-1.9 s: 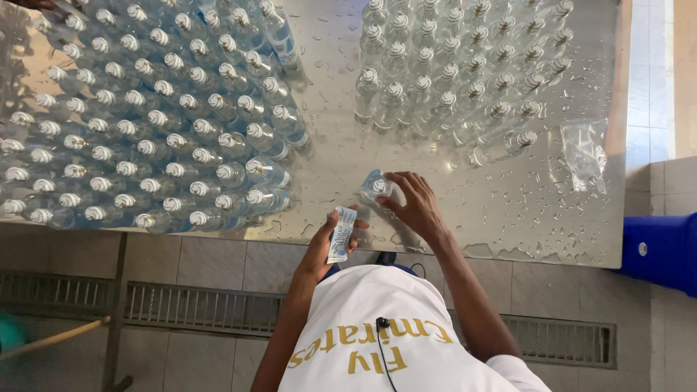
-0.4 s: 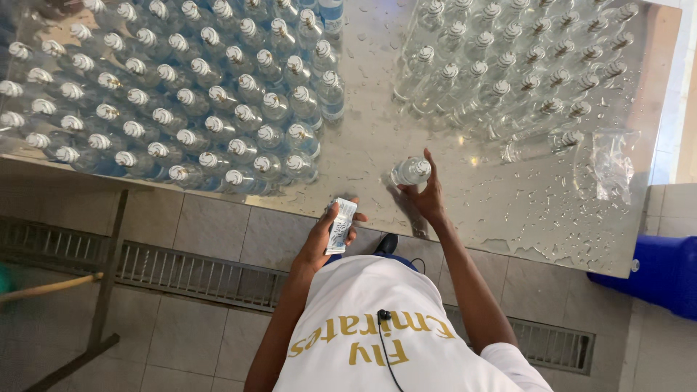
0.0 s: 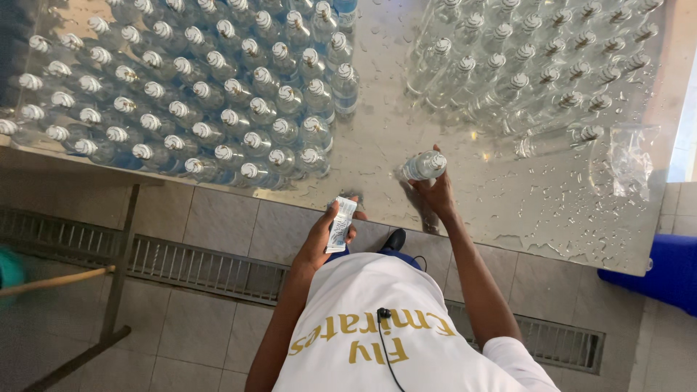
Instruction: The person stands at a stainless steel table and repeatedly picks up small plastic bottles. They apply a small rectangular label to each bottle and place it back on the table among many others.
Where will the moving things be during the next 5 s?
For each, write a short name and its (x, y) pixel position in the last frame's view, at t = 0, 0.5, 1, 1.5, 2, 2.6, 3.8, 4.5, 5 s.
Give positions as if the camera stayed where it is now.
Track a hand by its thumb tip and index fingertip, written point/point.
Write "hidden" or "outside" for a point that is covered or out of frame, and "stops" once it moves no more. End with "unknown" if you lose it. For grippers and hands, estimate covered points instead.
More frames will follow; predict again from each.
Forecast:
stack of blue and white labels: (341, 224) (333, 226) (323, 226) (366, 218) (419, 216) (412, 220) (397, 222) (401, 206) (405, 190)
clear plastic bottle with white cap: (421, 167) (415, 164) (350, 122) stops
clear plastic bottle with white cap: (558, 140) (558, 140) (558, 140) (558, 140) (521, 153) (447, 176) stops
blue and white sleeve label: (414, 169) (407, 167) (352, 132) hidden hidden hidden hidden hidden hidden
blue and white sleeve label: hidden hidden hidden hidden hidden hidden (408, 214) (423, 187) (448, 172)
left hand: (336, 203)/(356, 198) (326, 203)/(348, 199) (316, 204)/(338, 199) (364, 195)/(382, 194) (421, 192)/(434, 193) (415, 197)/(429, 198) (403, 199)/(419, 208) (402, 178)/(420, 175) (404, 166)/(418, 162)
right hand: (408, 179)/(438, 144) (399, 173)/(427, 147) (339, 140)/(358, 109) (532, 159)/(588, 167) (499, 157)/(531, 151) (448, 193)/(467, 178) (425, 205)/(421, 198) (449, 182)/(447, 181) (472, 168)/(471, 167)

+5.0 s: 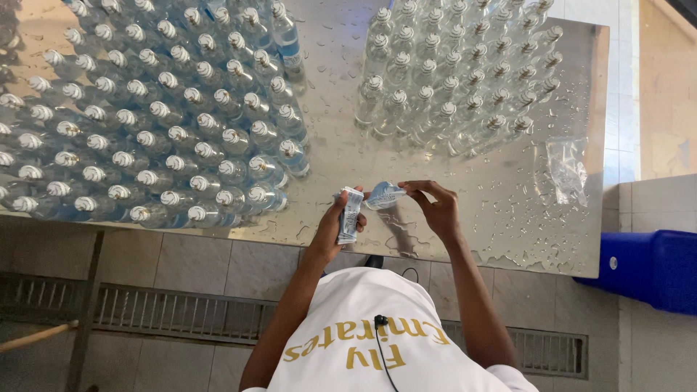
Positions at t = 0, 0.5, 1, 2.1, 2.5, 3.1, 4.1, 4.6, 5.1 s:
stack of blue and white labels: (350, 216) (351, 217) (329, 231) (291, 249) (276, 254) (292, 256) (348, 246) (349, 256) (337, 249)
clear plastic bottle with white cap: (382, 197) (385, 196) (383, 196) (376, 197) (334, 191) (291, 186) stops
clear plastic bottle with white cap: (436, 124) (436, 124) (436, 124) (436, 124) (436, 124) (436, 124) (379, 206) (373, 203) (373, 203)
blue and white sleeve label: (383, 195) (384, 194) (380, 197) (369, 199) (329, 195) hidden hidden hidden hidden
blue and white sleeve label: hidden hidden hidden hidden hidden hidden hidden (359, 243) (356, 226)
left hand: (344, 193)/(361, 188) (343, 196)/(363, 190) (318, 209)/(339, 200) (278, 230)/(299, 217) (262, 233)/(285, 221) (279, 235)/(301, 224) (343, 225)/(364, 221) (356, 241)/(368, 251) (338, 218)/(365, 228)
right hand: (405, 190)/(403, 189) (390, 208)/(405, 172) (381, 212)/(395, 173) (369, 212)/(391, 177) (321, 204)/(335, 173) (394, 148)/(426, 139) (380, 221)/(399, 202) (369, 244)/(370, 226) (372, 216)/(367, 212)

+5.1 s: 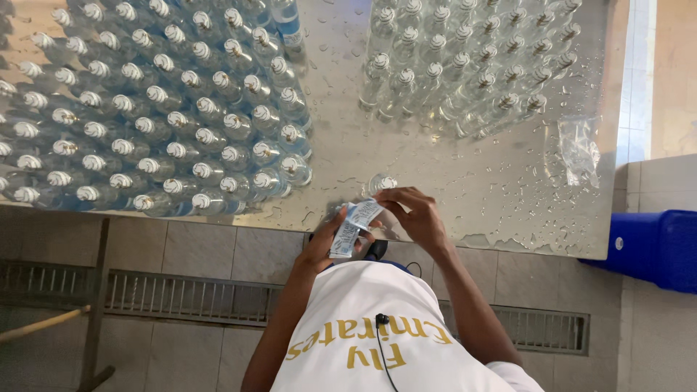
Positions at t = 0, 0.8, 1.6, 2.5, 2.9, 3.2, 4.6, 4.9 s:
stack of blue and white labels: (345, 235) (347, 220) (333, 228) (309, 240) (301, 248) (287, 257) (299, 255) (320, 249)
clear plastic bottle with white cap: (379, 187) (384, 186) (381, 187) (377, 188) (375, 189) (355, 201) (256, 212) (256, 212)
clear plastic bottle with white cap: (397, 95) (397, 95) (397, 95) (397, 95) (397, 95) (397, 95) (397, 95) (395, 137)
blue and white sleeve label: (365, 212) (385, 185) (380, 187) (371, 190) (365, 192) (348, 205) hidden hidden
left hand: (346, 204)/(373, 214) (339, 197)/(361, 191) (322, 206)/(343, 199) (297, 220)/(318, 209) (286, 228)/(309, 216) (272, 237)/(294, 225) (280, 239)/(300, 225) (306, 230)/(328, 217)
right hand: (381, 202)/(376, 198) (398, 197)/(399, 175) (382, 202)/(392, 159) (361, 203)/(379, 159) (366, 202)/(389, 162) (348, 212)/(361, 179) (378, 99)/(407, 93) (382, 146)/(409, 132)

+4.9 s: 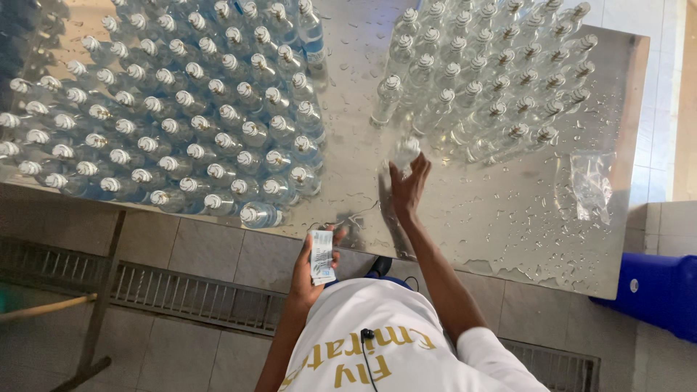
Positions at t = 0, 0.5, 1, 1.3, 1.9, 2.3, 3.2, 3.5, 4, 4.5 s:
stack of blue and white labels: (321, 257) (368, 251) (366, 258) (364, 257) (353, 242) (351, 240) (363, 234) (353, 234) (347, 236) (336, 239)
clear plastic bottle with white cap: (404, 155) (394, 215) stops
blue and white sleeve label: hidden hidden (377, 249) (376, 247) (393, 222) (407, 216) (402, 215) (401, 214) (394, 213) (391, 213)
left hand: (308, 237)/(332, 227) (370, 228)/(392, 231) (374, 241)/(387, 254) (374, 232)/(387, 251) (349, 217)/(373, 218) (343, 217)/(368, 214) (357, 211)/(380, 204) (343, 212)/(368, 204) (337, 214)/(362, 206) (326, 217)/(351, 209)
right hand: (390, 162)/(418, 151) (409, 233)/(441, 205) (383, 250)/(391, 232) (389, 243)/(387, 233) (407, 217)/(402, 210) (420, 211)/(414, 205) (398, 239)/(405, 191) (402, 229)/(410, 188) (397, 232)/(405, 187) (386, 227)/(406, 187)

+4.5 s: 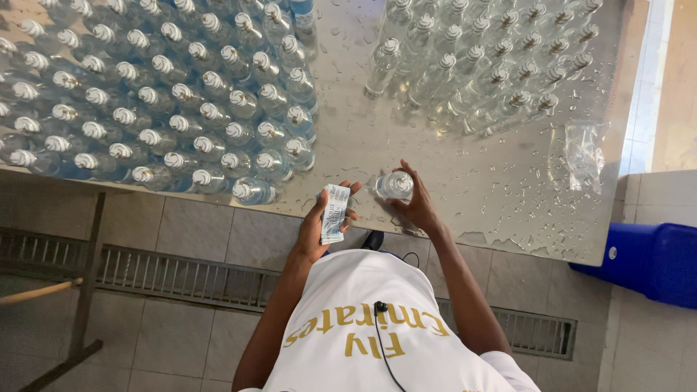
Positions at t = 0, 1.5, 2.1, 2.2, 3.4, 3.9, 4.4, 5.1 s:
stack of blue and white labels: (334, 213) (323, 217) (303, 220) (299, 225) (320, 209) (361, 219) (370, 232) (352, 214)
clear plastic bottle with white cap: (392, 185) (388, 185) (373, 154) (360, 124) (298, 10) stops
clear plastic bottle with white cap: (383, 68) (383, 68) (383, 68) (383, 68) (385, 114) (398, 168) stops
blue and white sleeve label: (389, 186) (384, 185) (370, 155) (356, 127) hidden hidden hidden hidden
blue and white sleeve label: hidden hidden hidden hidden hidden hidden (383, 221) (403, 167)
left hand: (324, 191)/(349, 182) (313, 196)/(337, 186) (291, 200)/(316, 190) (287, 205)/(312, 194) (308, 185)/(337, 179) (364, 199)/(385, 202) (381, 211)/(393, 229) (349, 191)/(374, 193)
right hand: (384, 201)/(404, 160) (369, 193)/(404, 159) (361, 165)/(384, 139) (344, 136)/(369, 107) (363, 119)/(400, 106) (399, 201)/(414, 185) (393, 217)/(396, 199) (413, 157)/(410, 149)

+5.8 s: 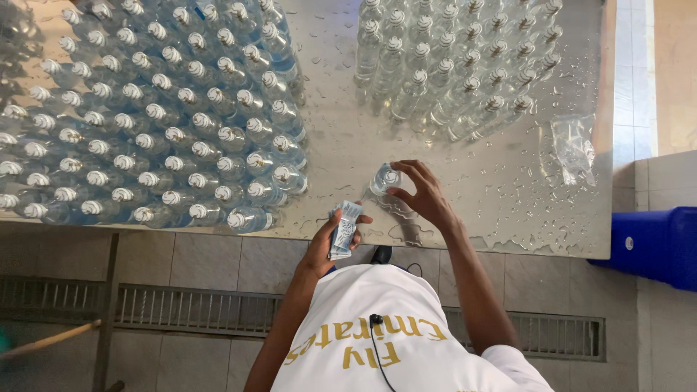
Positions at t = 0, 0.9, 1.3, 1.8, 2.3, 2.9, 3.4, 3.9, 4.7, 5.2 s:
stack of blue and white labels: (344, 230) (330, 236) (320, 238) (295, 247) (311, 231) (346, 230) (361, 241) (354, 234) (352, 229) (349, 228)
clear plastic bottle with white cap: (384, 182) (381, 182) (367, 161) (295, 69) (295, 75) stops
clear plastic bottle with white cap: (409, 96) (409, 96) (409, 96) (409, 96) (409, 96) (394, 188) stops
blue and white sleeve label: (384, 180) (377, 184) (363, 165) (294, 77) hidden hidden hidden hidden hidden hidden
blue and white sleeve label: hidden hidden hidden hidden hidden hidden (369, 229) (380, 206) (404, 191) (411, 189)
left hand: (338, 210)/(362, 206) (321, 218)/(345, 212) (311, 221)/(333, 213) (283, 231)/(306, 218) (301, 215)/(324, 206) (340, 209)/(363, 206) (363, 225)/(379, 236) (354, 205)/(377, 218) (348, 208)/(370, 203) (343, 208)/(365, 202)
right hand: (389, 191)/(391, 163) (377, 200)/(385, 169) (355, 174)/(371, 143) (288, 85)/(306, 59) (395, 104)/(427, 94) (382, 196)/(410, 172) (374, 232)/(380, 210) (394, 201)/(395, 194) (414, 175)/(416, 172) (409, 171)/(411, 167)

